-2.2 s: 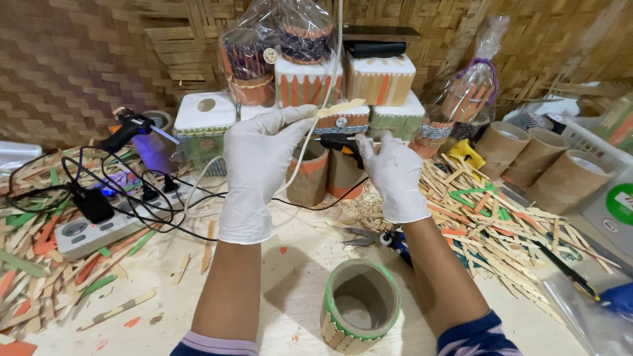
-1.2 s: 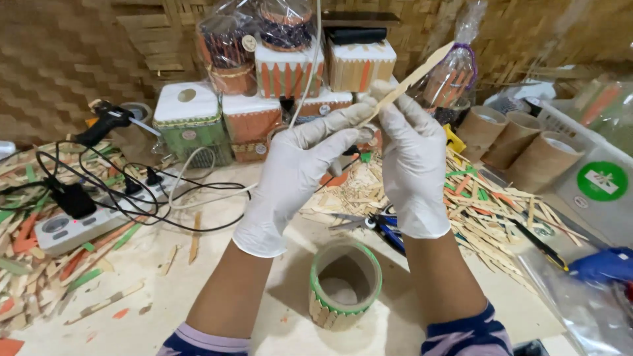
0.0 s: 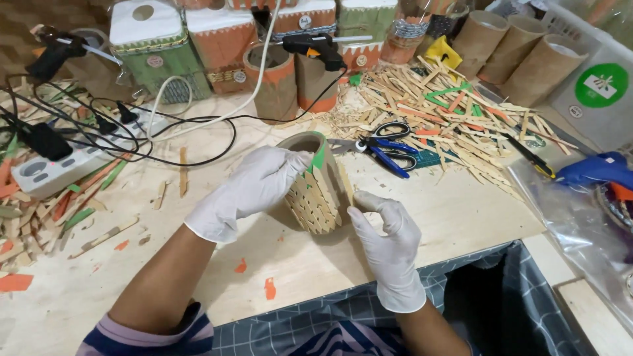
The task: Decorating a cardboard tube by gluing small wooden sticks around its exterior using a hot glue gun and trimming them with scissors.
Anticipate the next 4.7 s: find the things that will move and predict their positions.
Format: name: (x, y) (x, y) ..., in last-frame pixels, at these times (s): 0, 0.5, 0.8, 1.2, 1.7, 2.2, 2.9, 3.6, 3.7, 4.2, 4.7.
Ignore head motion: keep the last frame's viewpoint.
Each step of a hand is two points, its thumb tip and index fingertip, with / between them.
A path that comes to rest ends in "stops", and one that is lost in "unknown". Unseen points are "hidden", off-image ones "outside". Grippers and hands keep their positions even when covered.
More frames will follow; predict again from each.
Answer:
notched wooden stick: (346, 185) (325, 180) (322, 181) (324, 185) (323, 188) (324, 188) (323, 191) (320, 189) (322, 190) stops
left hand: (307, 153)/(297, 185) (302, 137)/(285, 181) (307, 148)/(288, 181) (317, 177)/(304, 181) (317, 175)/(308, 177) (319, 186)/(312, 176) (314, 182)/(302, 178) (313, 182)/(312, 173) (314, 183)/(313, 172) (330, 196)/(315, 171) (309, 159)/(285, 187)
right hand: (344, 210)/(356, 198) (329, 198)/(336, 188) (323, 201)/(332, 190) (323, 202)/(332, 190) (325, 203)/(333, 192) (325, 204)/(332, 193) (336, 205)/(335, 191) (320, 201)/(315, 191) (320, 205)/(315, 196) (325, 189)/(328, 189) (333, 212)/(336, 204)

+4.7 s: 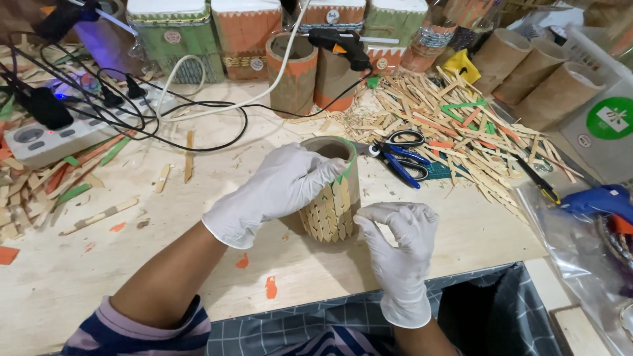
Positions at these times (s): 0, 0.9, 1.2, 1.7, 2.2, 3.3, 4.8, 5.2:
green-rimmed cardboard tube covered with wooden sticks: (328, 190) (343, 204) stops
notched wooden stick: hidden hidden (504, 190) (557, 165) outside (360, 8) outside (393, 1)
left hand: (340, 165)/(306, 191) (355, 241)/(348, 223) (371, 246)/(363, 221) (382, 222)/(376, 205) outside (336, 24)/(338, 21) (372, 17)/(368, 9) (370, 21)/(368, 11)
right hand: (355, 221)/(360, 214) (466, 178)/(469, 172) (501, 196)/(507, 193) (534, 182)/(538, 186) outside outside outside outside

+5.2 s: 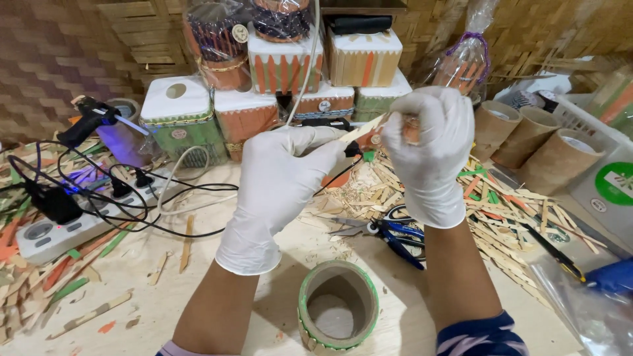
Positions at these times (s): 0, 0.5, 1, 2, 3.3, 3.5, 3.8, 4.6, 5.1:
notched wooden stick: (364, 130) (333, 98) (336, 76) (302, 68) (310, 70) (311, 74) (314, 75) (315, 76) (310, 78)
black hot glue gun with orange trigger: (338, 129) (338, 129) (329, 130) (397, 77) (379, 100) (371, 102) (374, 102) (373, 101) (371, 98)
left hand: (343, 148)/(342, 138) (292, 124)/(298, 107) (307, 113)/(312, 93) (278, 110)/(276, 86) (280, 112)/(277, 90) (280, 113)/(280, 92) (281, 115)/(281, 94) (283, 116)/(285, 96) (279, 114)/(280, 93)
right hand: (404, 101)/(393, 108) (359, 121)/(373, 130) (338, 144)/(350, 144) (368, 102)/(375, 97) (353, 127)/(367, 114) (343, 126)/(357, 114) (346, 123)/(362, 113) (344, 125)/(360, 110) (344, 120)/(367, 93)

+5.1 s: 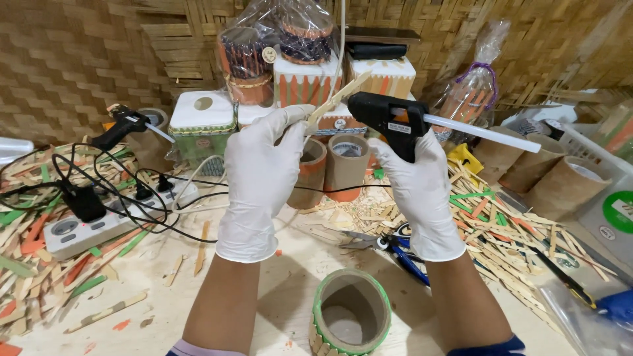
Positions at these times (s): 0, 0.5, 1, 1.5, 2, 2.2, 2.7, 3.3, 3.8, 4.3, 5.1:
green-rimmed cardboard tube covered with wooden sticks: (350, 315) (350, 315) (350, 315) (350, 315) (350, 315) (350, 315) (356, 324) (331, 301) (311, 280) (307, 275) (308, 273)
notched wooden stick: (338, 99) (333, 90) (339, 91) (394, 111) (419, 122) (426, 117) (459, 260) (375, 303) (342, 272) (327, 250) (320, 256)
black hot glue gun with orange trigger: (391, 119) (370, 123) (342, 138) (341, 149) stops
left hand: (308, 130)/(310, 111) (299, 126)/(302, 104) (306, 127)/(306, 107) (353, 138)/(356, 112) (341, 124)/(347, 102) (322, 146)/(324, 106) outside/(333, 333) (324, 269)/(309, 280) (292, 224)/(307, 229) (298, 214)/(301, 246) (293, 221)/(283, 264)
right hand: (365, 138)/(386, 115) (383, 133)/(383, 129) (357, 143)/(362, 144) (398, 125)/(390, 119) (398, 129)/(394, 125) (411, 130)/(400, 126) (450, 297)/(463, 269) (374, 334)/(383, 316) (353, 301)/(357, 287) (340, 266)/(344, 256) (335, 276)/(336, 259)

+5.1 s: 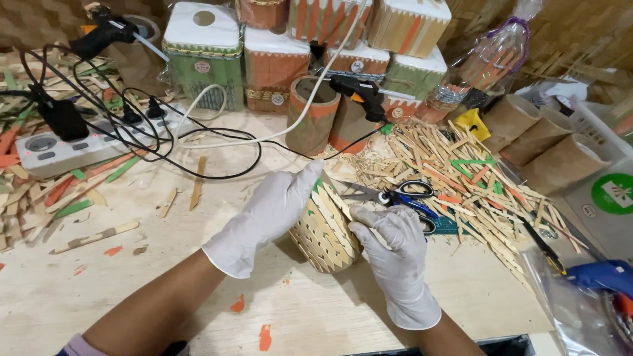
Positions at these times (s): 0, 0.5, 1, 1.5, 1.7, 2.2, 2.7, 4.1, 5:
green-rimmed cardboard tube covered with wooden sticks: (324, 222) (323, 221) (322, 221) (322, 221) (321, 220) (322, 221) (323, 222) (326, 231) (327, 234)
notched wooden stick: (338, 206) (337, 210) (339, 218) (338, 219) (337, 219) (338, 220) (338, 222) (336, 236) (341, 241)
left hand: (316, 166)/(298, 210) (324, 172)/(303, 212) (332, 193)/(315, 212) (329, 192)/(322, 202) (326, 188)/(319, 196) (329, 205)/(323, 199) (327, 209)/(325, 201) (328, 225)/(323, 217) (335, 235)/(328, 221)
right hand: (351, 227)/(356, 210) (344, 231)/(352, 214) (341, 233)/(345, 213) (354, 230)/(349, 219) (349, 235)/(347, 219) (348, 238)/(347, 223) (350, 239)/(341, 215) (423, 291)/(420, 289) outside/(623, 295)

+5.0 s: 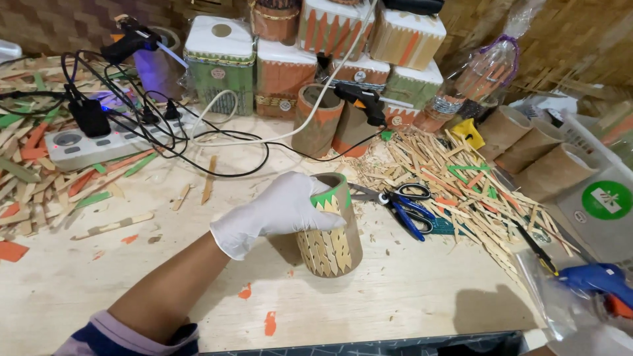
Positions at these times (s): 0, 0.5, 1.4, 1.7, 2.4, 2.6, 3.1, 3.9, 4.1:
green-rimmed cardboard tube covered with wooden sticks: (328, 225) (328, 228) (339, 243) (339, 245) (337, 217) (367, 208) (330, 218) (365, 239) (365, 239)
left hand: (336, 227)/(329, 214) (338, 235)/(323, 220) (355, 271)/(349, 234) (339, 275)/(327, 253) (348, 248)/(339, 232) (377, 239)/(371, 221) (338, 249)/(330, 227) (377, 220)/(377, 167) (292, 143)/(289, 117)
right hand: (616, 290)/(598, 284) (329, 284)/(368, 239) (606, 307)/(619, 314) (570, 317)/outside (508, 291)/(529, 277) (498, 290)/(513, 276) (512, 298)/(520, 285) (522, 246)/(519, 243) (506, 243)/(509, 243)

